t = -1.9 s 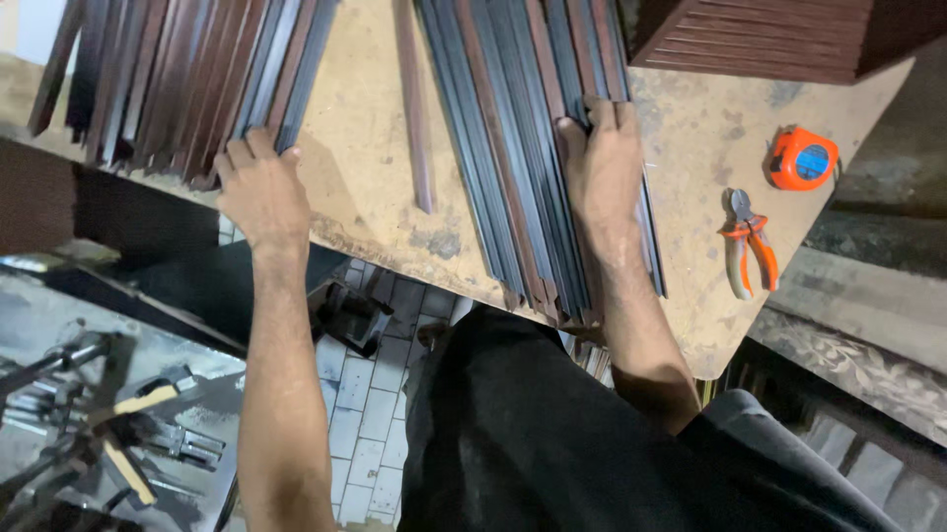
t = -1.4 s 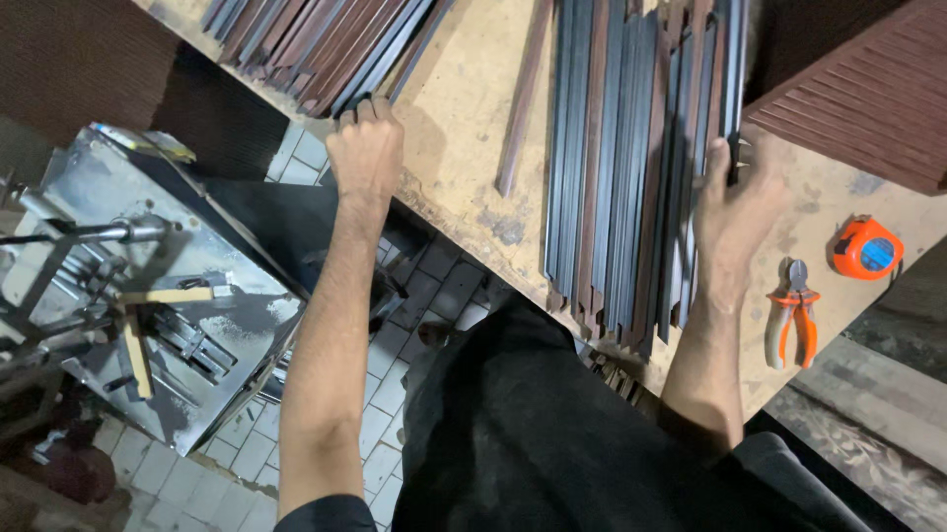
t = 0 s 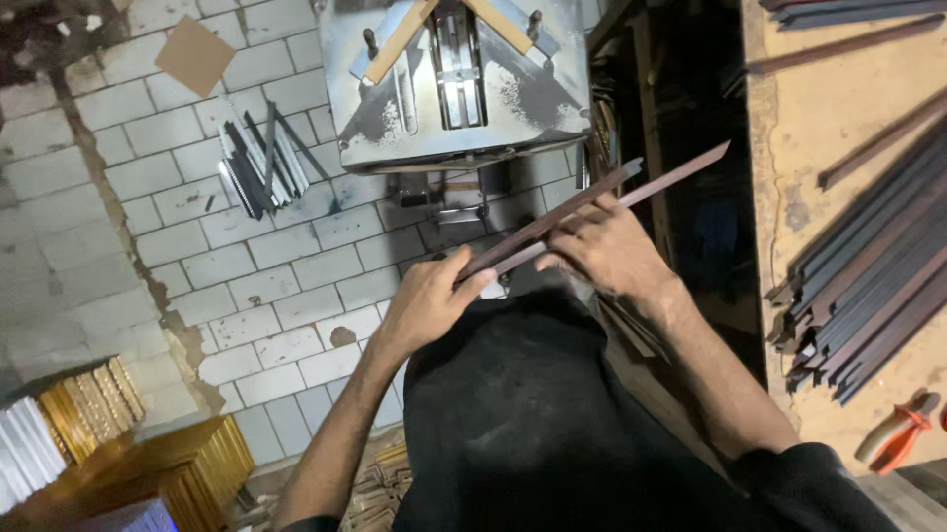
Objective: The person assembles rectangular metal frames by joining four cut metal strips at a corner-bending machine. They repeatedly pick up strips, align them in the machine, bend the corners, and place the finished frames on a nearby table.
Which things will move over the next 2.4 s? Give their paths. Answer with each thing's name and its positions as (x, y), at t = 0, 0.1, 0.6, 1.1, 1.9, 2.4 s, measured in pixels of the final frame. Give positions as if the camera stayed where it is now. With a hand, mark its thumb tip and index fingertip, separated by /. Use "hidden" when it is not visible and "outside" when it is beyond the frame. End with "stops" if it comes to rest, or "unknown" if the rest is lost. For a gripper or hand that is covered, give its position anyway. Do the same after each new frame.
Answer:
short brown strip: (547, 222) (498, 190) (390, 90) (394, 81) (400, 75) (408, 61)
long brown strip: (614, 207) (586, 240) (573, 128) (569, 105) (564, 96) (560, 91)
left hand: (489, 270)/(474, 265) (447, 242)/(435, 245) (363, 154)/(355, 121) (378, 120)/(370, 94) (383, 115)/(373, 95) (389, 113)/(376, 92)
right hand: (548, 252)/(545, 225) (560, 257)/(542, 229) (561, 139)/(551, 101) (527, 80)/(528, 53) (521, 68)/(522, 44) (527, 74)/(526, 50)

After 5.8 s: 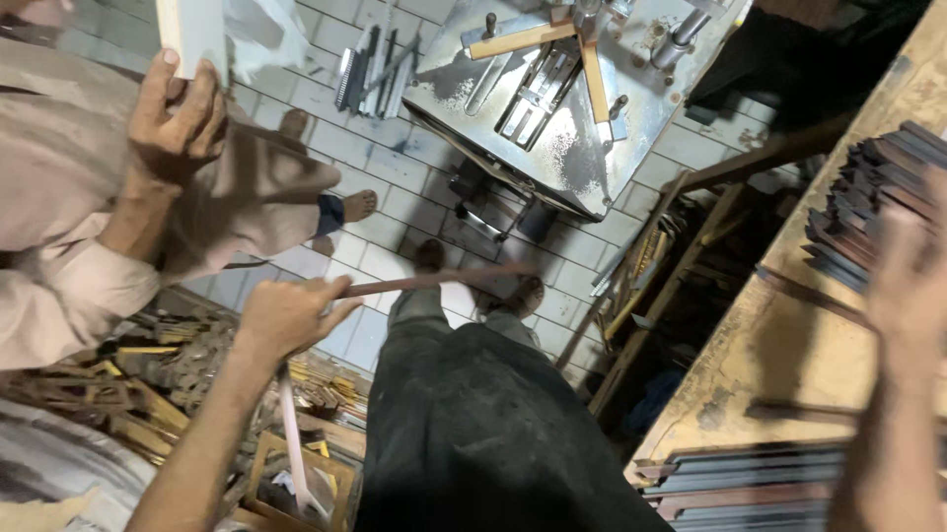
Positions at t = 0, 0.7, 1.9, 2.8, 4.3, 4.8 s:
long brown strip: (821, 415) (821, 415) (821, 415) (821, 415) (821, 415) (717, 301)
brown rectangular frame: (348, 332) (344, 311) (334, 293) (338, 273) (363, 313) (350, 238)
left hand: (357, 304)/(350, 283) (314, 330)/(313, 322) (303, 304)/(303, 297) (337, 273)/(327, 251) (389, 297)/(375, 265) (384, 226)/(374, 195)
right hand: (842, 188)/(868, 156) (274, 74)/outside outside (469, 249)/(455, 207) unknown

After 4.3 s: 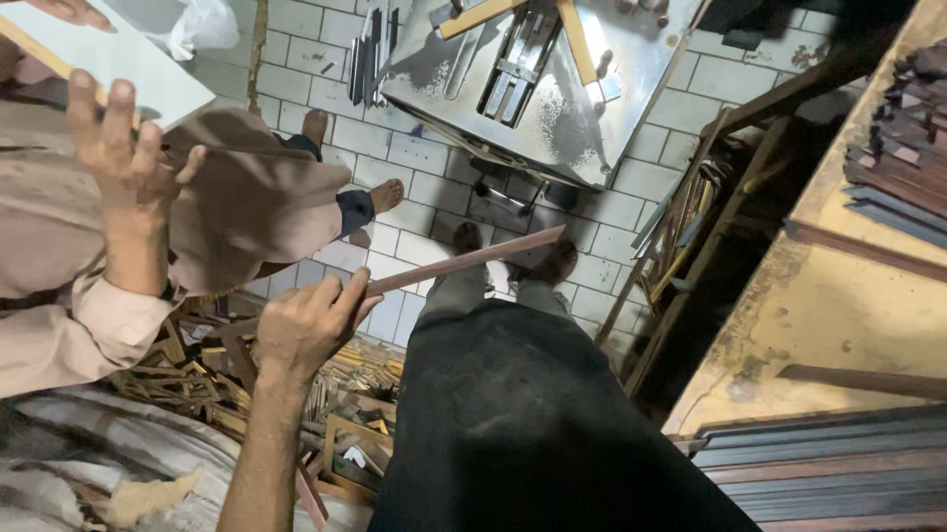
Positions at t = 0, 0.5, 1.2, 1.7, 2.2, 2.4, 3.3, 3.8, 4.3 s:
long brown strip: (866, 381) (740, 270) (583, 132) hidden hidden hidden hidden hidden hidden
brown rectangular frame: (355, 318) (331, 248) (411, 178) (463, 142) (468, 140) (476, 143) (471, 143) (469, 150) (477, 158)
left hand: (379, 299)/(361, 270) (362, 231)/(347, 202) (366, 120)/(381, 90) (402, 94)/(416, 66) (440, 82)/(447, 61) (462, 73)/(475, 47) (492, 66)/(491, 44) (453, 106)/(438, 64) (397, 303)/(418, 307)

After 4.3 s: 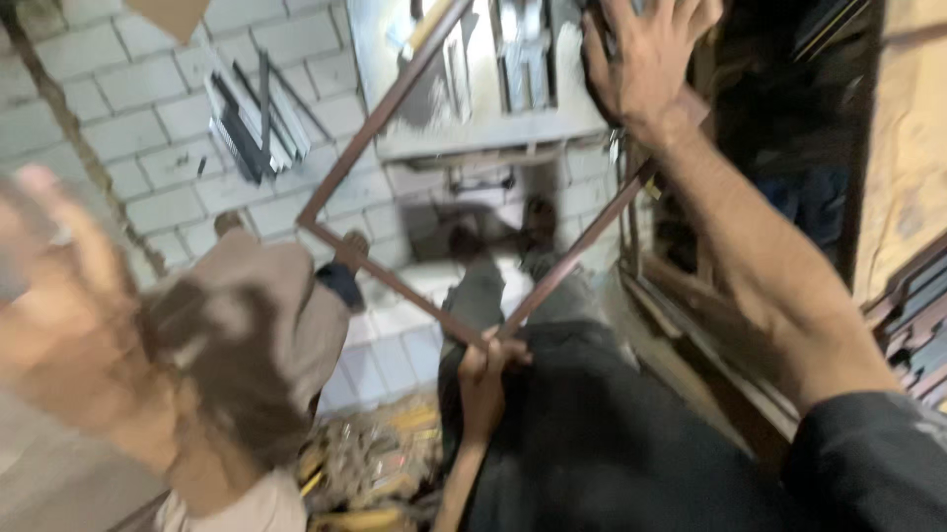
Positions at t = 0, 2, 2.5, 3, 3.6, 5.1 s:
brown rectangular frame: (496, 155) (512, 180) (505, 163) (506, 162) (504, 152) (806, 219)
left hand: (493, 348)/(508, 337) (438, 81)/(432, 57) (449, 44)/(441, 26) (466, 21)/(450, 12) (465, 37)/(450, 10) (532, 334)/(571, 335)
right hand: (587, 33)/outside (619, 88)/(628, 69) unknown

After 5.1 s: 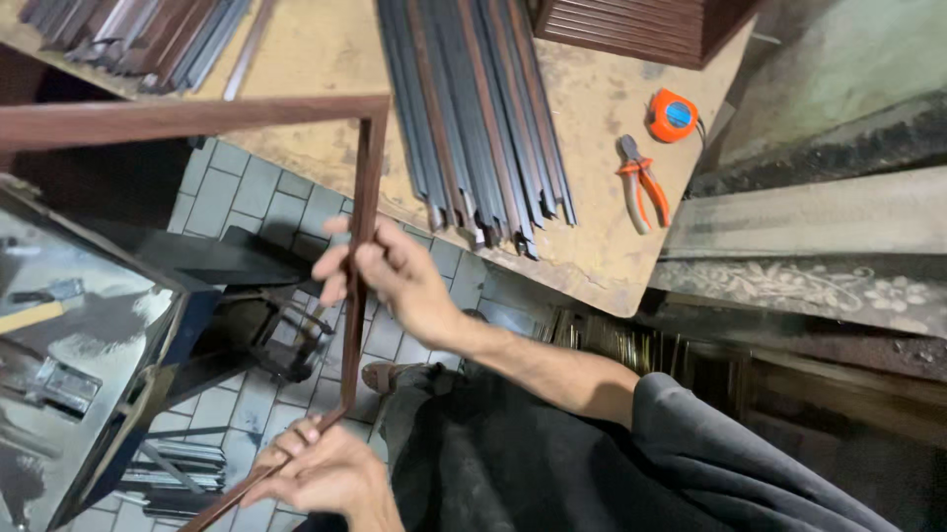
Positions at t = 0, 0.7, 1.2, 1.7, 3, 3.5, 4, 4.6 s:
brown rectangular frame: (237, 281) (437, 148) (656, 40) (626, 49) hidden hidden hidden hidden
pile of long grey and brown strips: (473, 111) (473, 111) (473, 111) (473, 111) (473, 111) (473, 111) (473, 111) (456, 98)
left hand: (242, 505)/(294, 458) (386, 211)/(379, 197) (543, 32)/(533, 36) outside unknown
right hand: (363, 249)/(337, 226) (761, 119)/(754, 98) unknown

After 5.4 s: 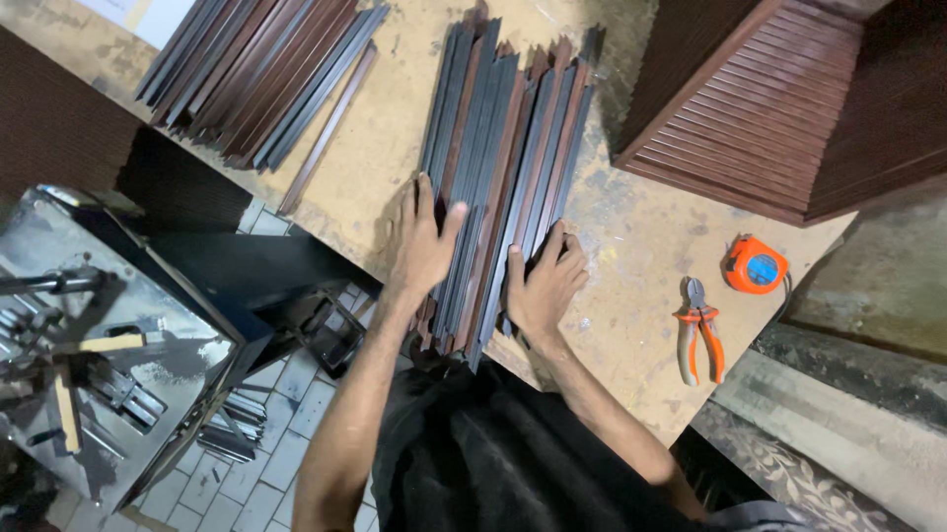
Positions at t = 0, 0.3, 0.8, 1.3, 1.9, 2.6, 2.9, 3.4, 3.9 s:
short brown strip: (329, 127) (342, 101) (320, 252) (194, 455) outside (281, 501) (249, 469) (244, 477) (86, 457)
long brown strip: hidden hidden (558, 172) (576, 175) (574, 201) (263, 274) (209, 331) (157, 414) (269, 408)
left hand: (457, 201)/(420, 172) (333, 150)/(306, 133) (321, 309)/(310, 296) (253, 478)/(235, 472) outside/(197, 513) (321, 498)/(333, 496) (300, 470)/(314, 469) (246, 504)/(242, 490) (122, 487)/(104, 483)
right hand: (512, 251)/(562, 223) (517, 245)/(564, 219) (542, 231)/(574, 204) (560, 193)/(590, 165) (568, 202)/(592, 177) (329, 344)/(317, 319) (284, 415)/(271, 375) (190, 471)/(168, 451) (275, 419)/(253, 405)

